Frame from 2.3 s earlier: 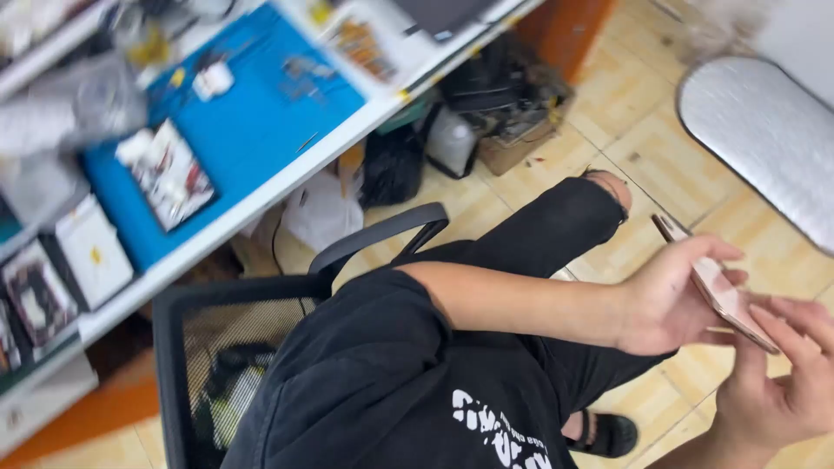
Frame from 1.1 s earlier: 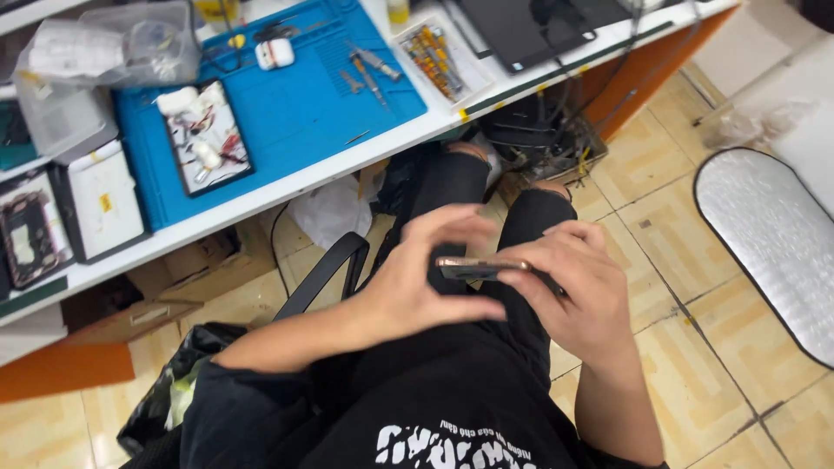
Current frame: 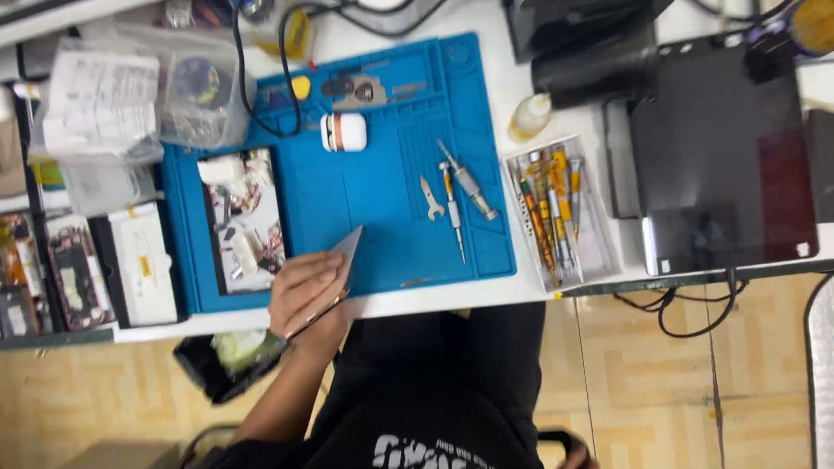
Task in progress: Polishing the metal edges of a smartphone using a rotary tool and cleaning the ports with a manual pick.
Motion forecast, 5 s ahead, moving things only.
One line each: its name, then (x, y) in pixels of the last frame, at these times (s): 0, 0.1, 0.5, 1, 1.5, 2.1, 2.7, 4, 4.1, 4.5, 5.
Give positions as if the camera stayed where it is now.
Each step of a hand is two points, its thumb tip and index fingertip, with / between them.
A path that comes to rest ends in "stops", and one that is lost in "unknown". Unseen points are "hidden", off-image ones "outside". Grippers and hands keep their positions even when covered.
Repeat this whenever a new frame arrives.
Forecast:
rose gold iPhone: (332, 280) (333, 283) (333, 321) (344, 313) (334, 312) (335, 309) (328, 301) (329, 305) stops
gray knurled metal pick tool: (469, 185) (469, 185) (469, 185) (461, 181) (522, 278) (433, 283) (458, 298) (340, 368) stops
left hand: (350, 268)/(333, 275) (349, 272)/(330, 278) (338, 313)/(334, 311) (349, 305)/(343, 303) (334, 319)/(335, 299) (341, 312)/(335, 298) (330, 309)/(331, 288) (327, 302)/(332, 290) (327, 302)/(332, 290) (331, 300)/(333, 290) (332, 297)/(335, 289)
right hand: (581, 433)/(568, 451) (587, 439)/(578, 456) (574, 381)/(584, 373) (456, 189)/(462, 170) (510, 282)/(525, 273) (414, 286)/(428, 254) (423, 294)/(438, 277) (284, 354)/(358, 342) (279, 357)/(356, 342) (277, 352)/(353, 339) (283, 353)/(357, 332)

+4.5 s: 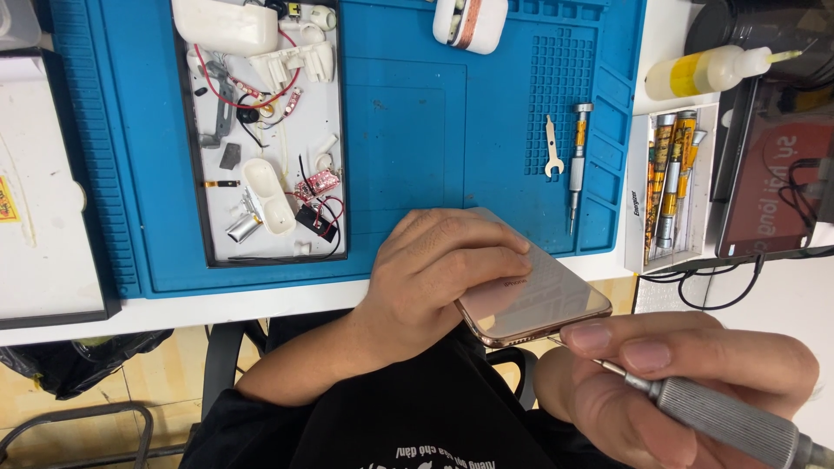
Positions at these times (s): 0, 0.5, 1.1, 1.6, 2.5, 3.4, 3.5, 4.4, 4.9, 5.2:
rose gold iPhone: (524, 284) (527, 283) (527, 279) (531, 270) (531, 265) (506, 247) (511, 251) (416, 460) (394, 460) (407, 460)
gray knurled metal pick tool: (710, 412) (708, 416) (698, 458) (726, 454) (759, 457) hidden outside outside outside outside
left hand: (517, 279)/(523, 264) (514, 273)/(526, 262) (511, 260)/(528, 254) (515, 259)/(529, 246) (520, 258)/(525, 243) (460, 186)/(527, 199) (472, 199)/(526, 199) outside/(438, 349) (295, 464)/(430, 396) (309, 445)/(437, 425)
right hand: (681, 412)/(647, 352) (689, 412)/(655, 342) (685, 442)/(720, 390) (679, 375)/(685, 315) (648, 345)/(640, 303) (656, 410)/(730, 386) outside/(810, 425) outside outside outside

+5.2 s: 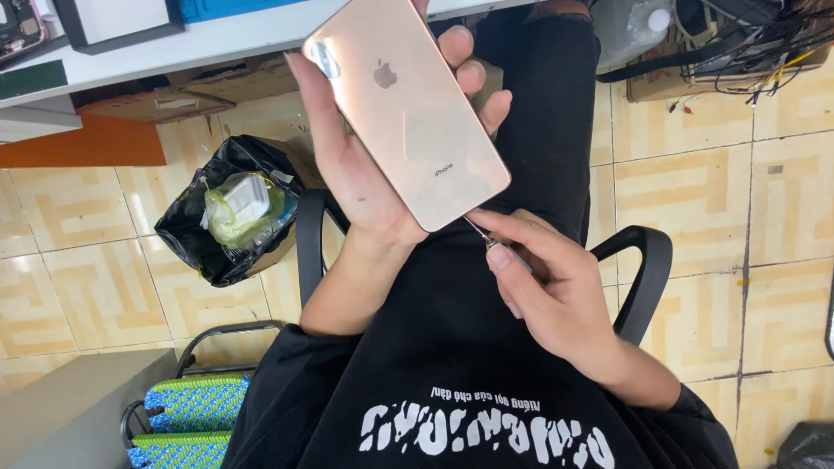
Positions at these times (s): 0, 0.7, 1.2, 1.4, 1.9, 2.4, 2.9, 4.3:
rose gold iPhone: (407, 111) (471, 128) (465, 130) (465, 130) (454, 123) (413, 109) (391, 146) (482, 121)
gray knurled metal pick tool: (503, 251) (535, 296) (531, 300) (532, 301) (530, 298) (530, 290) (516, 285) (506, 198)
left hand: (295, 64)/(417, 12) outside (349, 5)/outside (349, 6)/outside outside outside (260, 137)/(372, 67) (465, 84)/(488, 89)
right hand: (498, 251)/(475, 214) (525, 308)/(506, 252) (515, 315)/(495, 256) (516, 314)/(497, 256) (515, 312)/(499, 250) (516, 306)/(498, 245) (508, 292)/(482, 249) (500, 177)/(486, 168)

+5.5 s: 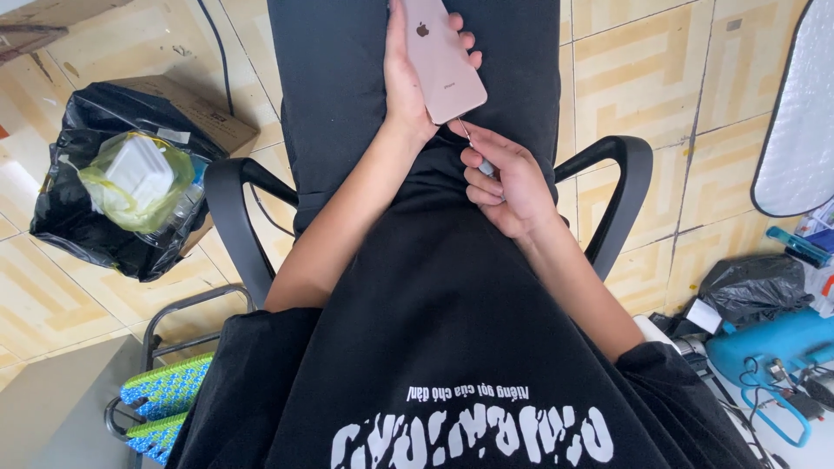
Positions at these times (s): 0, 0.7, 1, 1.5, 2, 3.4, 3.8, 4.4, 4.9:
gray knurled metal pick tool: (483, 163) (478, 159) (474, 158) (471, 158) (470, 157) (468, 157) (475, 155) (467, 152) (474, 157)
left hand: outside/(441, 6) (420, 4)/(437, 8) (417, 5)/(433, 8) (417, 3)/(429, 7) (414, 3)/(431, 8) (414, 5)/(419, 10) (412, 5)/(423, 10) (414, 8)/(418, 12) (413, 10)/(419, 15)
right hand: (473, 138)/(451, 122) (464, 130)/(446, 119) (458, 127)/(440, 118) (455, 124)/(438, 115) (456, 121)/(439, 115) (463, 122)/(441, 124) (459, 128)/(445, 120) stops

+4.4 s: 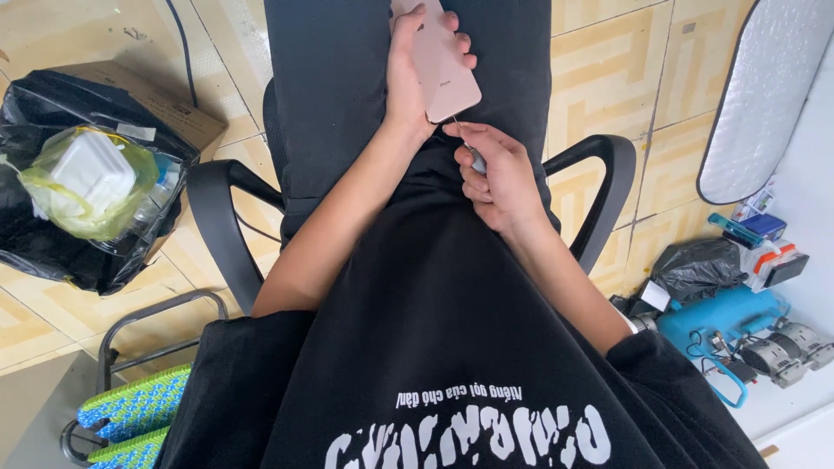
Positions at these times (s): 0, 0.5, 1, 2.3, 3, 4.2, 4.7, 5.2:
left hand: (425, 13)/(425, 15) (424, 15)/(427, 18) (427, 18)/(427, 18) (427, 20)/(438, 21) (426, 18)/(437, 19) (429, 23)/(450, 23) stops

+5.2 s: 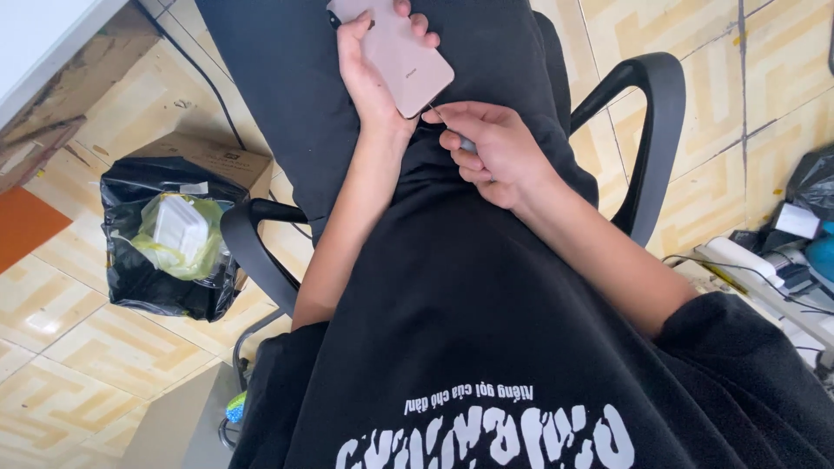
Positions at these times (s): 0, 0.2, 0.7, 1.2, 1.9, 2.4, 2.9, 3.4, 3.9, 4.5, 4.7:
left hand: (367, 17)/(389, 6) (370, 16)/(391, 16) (372, 16)/(398, 20) (369, 14)/(391, 10) stops

